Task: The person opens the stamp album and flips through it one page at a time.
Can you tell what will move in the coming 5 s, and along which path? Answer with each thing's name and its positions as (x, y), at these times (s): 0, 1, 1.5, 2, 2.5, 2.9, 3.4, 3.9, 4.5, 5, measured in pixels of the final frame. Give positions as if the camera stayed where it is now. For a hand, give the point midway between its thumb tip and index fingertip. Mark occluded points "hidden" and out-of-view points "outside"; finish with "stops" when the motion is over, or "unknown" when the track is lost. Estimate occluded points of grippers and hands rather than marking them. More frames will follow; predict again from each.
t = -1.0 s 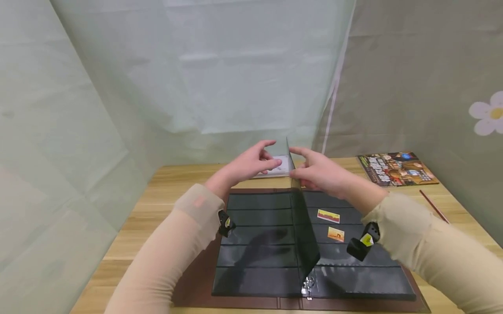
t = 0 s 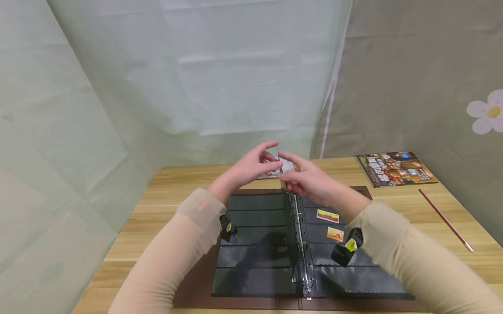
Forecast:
black album page: (288, 222) (279, 225) (266, 232) (259, 235) (256, 236) (257, 238) stops
left hand: (272, 153) (268, 158) (255, 166) (243, 176) (232, 185) (227, 191) (220, 203) (220, 208) (221, 213) (222, 212)
right hand: (270, 164) (271, 168) (284, 173) (305, 180) (335, 186) (350, 198) (357, 208) (361, 213) stops

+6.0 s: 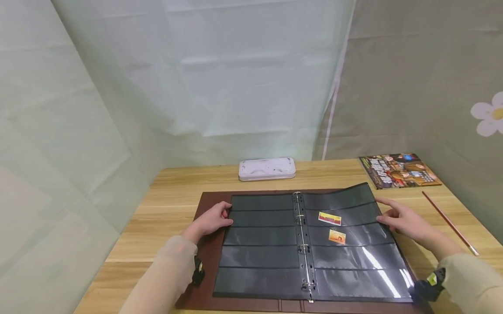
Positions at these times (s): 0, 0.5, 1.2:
right hand: (369, 207) (370, 206) (368, 193)

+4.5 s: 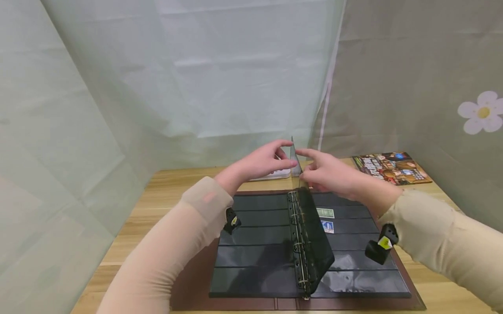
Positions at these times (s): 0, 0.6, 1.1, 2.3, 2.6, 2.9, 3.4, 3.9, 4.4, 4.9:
black album page with two yellow-red stamps: (311, 225) (304, 225) (296, 225) (287, 227) (283, 227) (279, 228) (273, 229) (267, 231) (261, 232) (257, 234)
left hand: (287, 152) (288, 149) (283, 151) (275, 158) (273, 159) (269, 162) (262, 163) (252, 166) (241, 170) (230, 176)
right hand: (289, 163) (283, 160) (279, 161) (272, 168) (274, 168) (285, 168) (308, 172) (327, 178) (341, 191) (351, 199)

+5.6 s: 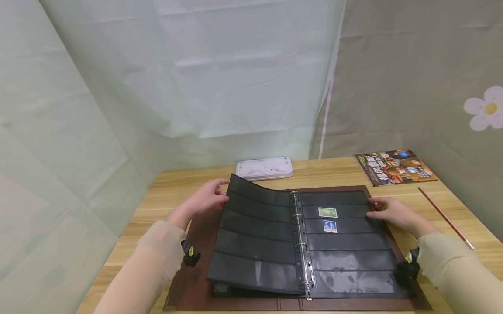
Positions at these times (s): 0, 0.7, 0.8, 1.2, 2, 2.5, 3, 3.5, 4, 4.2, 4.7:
black album page with green and blue stamps: (348, 241) (348, 241) (348, 241) (348, 241) (348, 240) (348, 240) (350, 239) (350, 238) (351, 235) (352, 232) (351, 228)
left hand: (221, 190) (219, 204) (219, 206) (219, 210) (221, 213) stops
right hand: (360, 208) (359, 209) (358, 208) (359, 207) (359, 206) (360, 203) (363, 202) (364, 201) (364, 192) (361, 186) (356, 176)

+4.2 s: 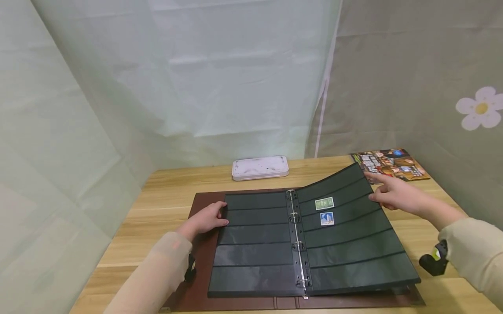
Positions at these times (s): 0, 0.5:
right hand: (357, 185) (351, 175)

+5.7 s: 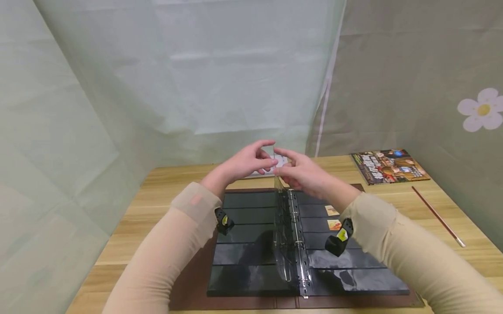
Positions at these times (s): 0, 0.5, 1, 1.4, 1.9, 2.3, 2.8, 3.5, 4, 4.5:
black album page with green and blue stamps: (283, 225) (275, 226) (267, 228) (261, 230) (257, 231) (255, 232) (254, 234) (254, 238) stops
left hand: (269, 151) (262, 153) (250, 159) (239, 163) (231, 168) (227, 172) (222, 179) (216, 196) (215, 205) (216, 207)
right hand: (265, 159) (275, 161) (297, 165) (312, 171) (332, 182) (343, 193) (350, 205) (357, 209) stops

